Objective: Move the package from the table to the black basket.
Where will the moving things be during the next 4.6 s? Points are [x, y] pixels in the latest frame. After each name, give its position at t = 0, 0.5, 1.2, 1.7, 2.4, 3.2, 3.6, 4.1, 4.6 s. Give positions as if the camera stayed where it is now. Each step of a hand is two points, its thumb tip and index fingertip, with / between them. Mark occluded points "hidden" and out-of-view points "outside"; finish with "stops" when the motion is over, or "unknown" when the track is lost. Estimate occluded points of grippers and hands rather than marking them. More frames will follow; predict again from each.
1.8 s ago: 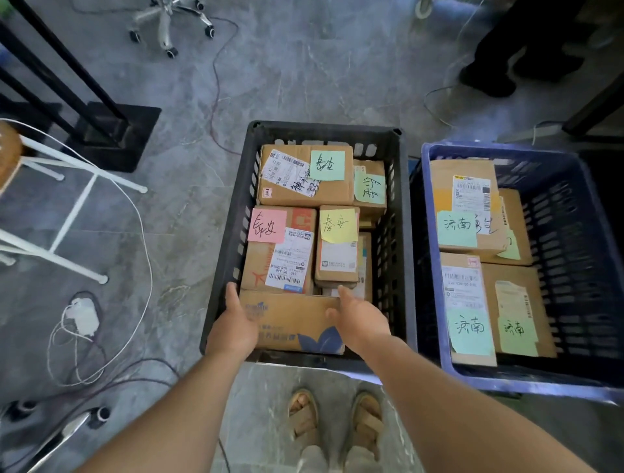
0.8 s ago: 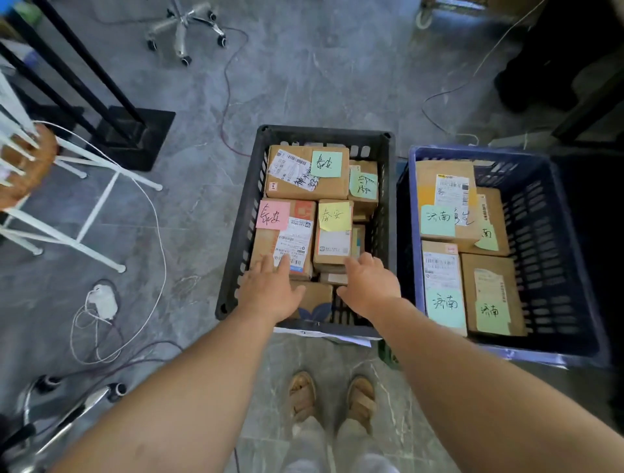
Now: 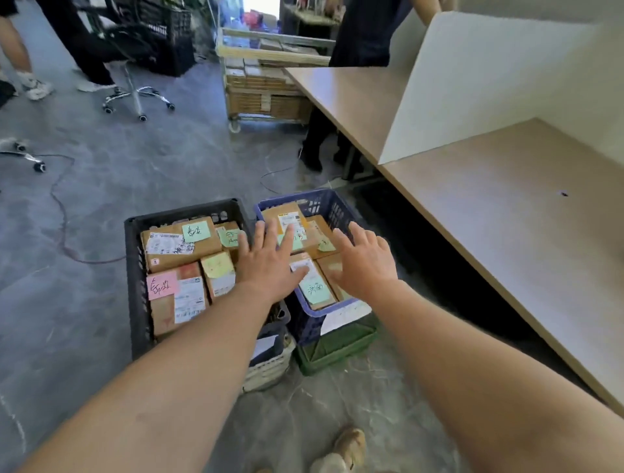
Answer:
left hand: [308, 260]/[290, 217] [452, 280]/[444, 226] outside outside outside outside outside outside outside
right hand: [326, 266]/[335, 223] [474, 294]/[498, 248] outside outside outside outside outside outside outside

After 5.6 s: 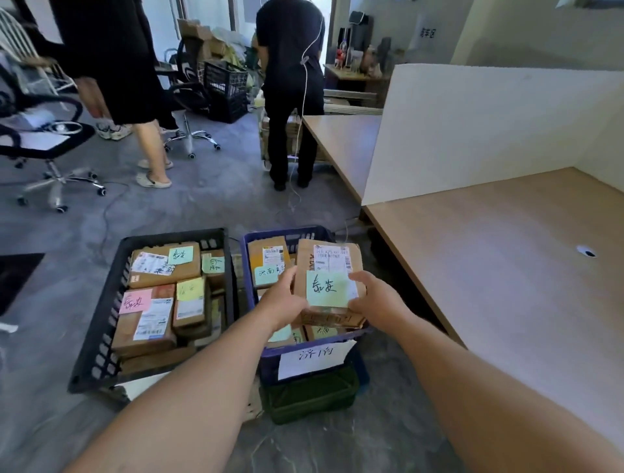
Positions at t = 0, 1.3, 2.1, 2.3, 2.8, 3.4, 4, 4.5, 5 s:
cardboard box with green-printed tape and green note: [330, 282] [212, 276] [162, 309] [162, 311] [164, 309] [136, 304] [131, 308] stops
left hand: [310, 307]/[297, 265] [202, 310]/[185, 279] [138, 341]/[132, 305] [138, 340]/[134, 305] [141, 338]/[135, 301] [114, 334]/[107, 299] [117, 324]/[117, 304] [178, 316]/[177, 300] [183, 311]/[183, 308]
right hand: [348, 301]/[350, 272] [236, 290]/[226, 269] [181, 320]/[177, 305] [181, 323]/[177, 309] [183, 321]/[180, 306] [158, 316]/[153, 299] [162, 319]/[157, 309] [198, 304]/[196, 290] [204, 310]/[199, 291]

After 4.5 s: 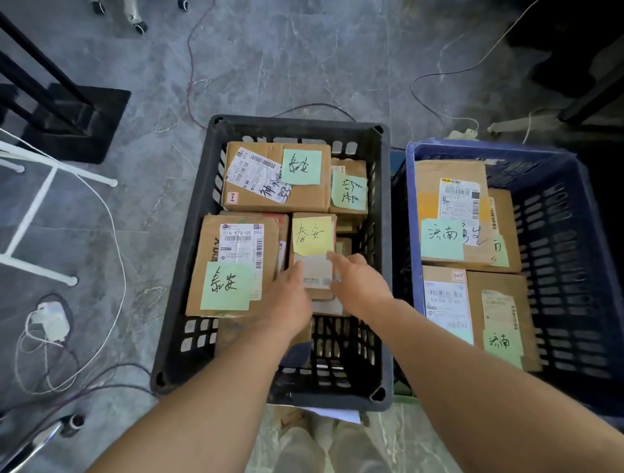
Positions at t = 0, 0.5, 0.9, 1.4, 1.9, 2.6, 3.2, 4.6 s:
cardboard box with green-printed tape and green note: [234, 265] [234, 265] [234, 265] [234, 265] [234, 265] [247, 280] [325, 266] [317, 274]
small cardboard box with yellow note: [313, 254] [324, 260] [327, 213] [282, 138] [258, 150] [259, 152] [259, 152] [266, 168]
left hand: [303, 291]/[300, 256] [311, 286]/[309, 273] [307, 250]/[311, 220] [254, 169]/[268, 135] [238, 202]/[231, 156] [218, 308]/[219, 277] [297, 289]/[298, 256] [235, 196]/[243, 166]
right hand: [334, 277]/[330, 245] [344, 291]/[336, 250] [346, 253]/[340, 207] [298, 168]/[295, 134] [269, 191]/[273, 138] [266, 313]/[264, 267] [340, 304]/[341, 257] [273, 207]/[290, 150]

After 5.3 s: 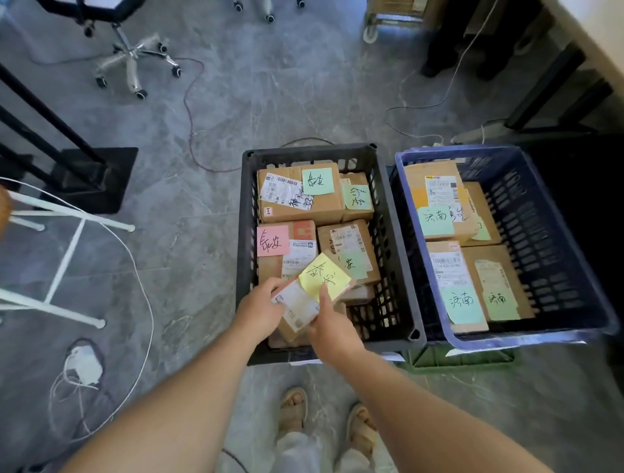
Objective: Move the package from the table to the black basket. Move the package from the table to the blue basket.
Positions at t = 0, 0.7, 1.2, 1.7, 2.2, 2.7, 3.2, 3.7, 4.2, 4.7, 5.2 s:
small cardboard box with yellow note: [312, 294] [303, 317] [296, 321] [309, 327] stops
left hand: [274, 303]/[287, 282] [268, 306]/[264, 286] [261, 317]/[259, 300] [337, 249]/[331, 200] outside unknown
right hand: [312, 327]/[325, 281] [332, 310]/[330, 273] [321, 320]/[319, 283] [373, 254]/[396, 214] outside unknown

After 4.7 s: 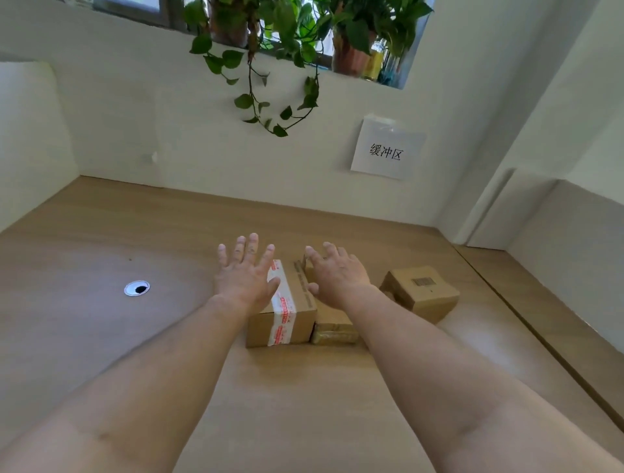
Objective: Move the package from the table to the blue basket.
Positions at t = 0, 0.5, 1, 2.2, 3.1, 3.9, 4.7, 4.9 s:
cardboard box with red-and-white tape: [283, 304] [278, 298] [254, 343] [175, 403] outside hidden hidden hidden
left hand: [278, 273]/[271, 238] [270, 302]/[250, 283] [238, 330]/[224, 326] [115, 443]/[104, 363] outside unknown
right hand: [307, 282]/[308, 240] [296, 301]/[300, 277] [274, 339]/[286, 320] [211, 408]/[227, 333] outside/[144, 472] unknown

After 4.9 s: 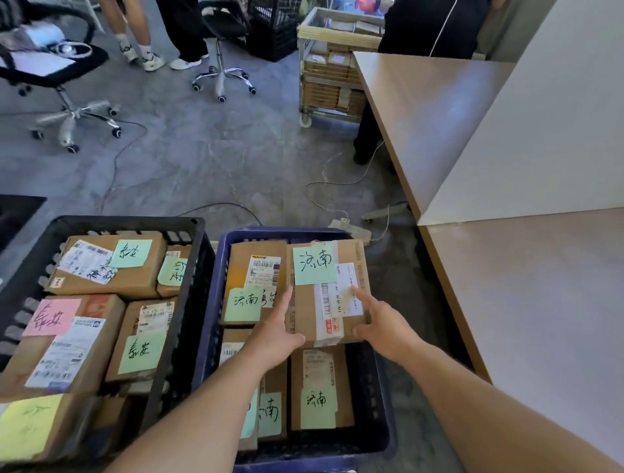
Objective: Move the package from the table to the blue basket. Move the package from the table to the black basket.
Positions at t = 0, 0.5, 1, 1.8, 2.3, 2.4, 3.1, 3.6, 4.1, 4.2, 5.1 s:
cardboard box with red-and-white tape: [328, 292] [323, 283] [314, 287] [314, 287] [314, 287] [314, 287] hidden hidden hidden hidden hidden
left hand: [303, 338]/[288, 281] [299, 317]/[292, 276] [301, 306]/[297, 273] [531, 425]/[513, 316] outside unknown
right hand: [354, 327]/[353, 281] [347, 302]/[340, 274] [348, 304]/[346, 282] [558, 466]/[614, 374] unknown

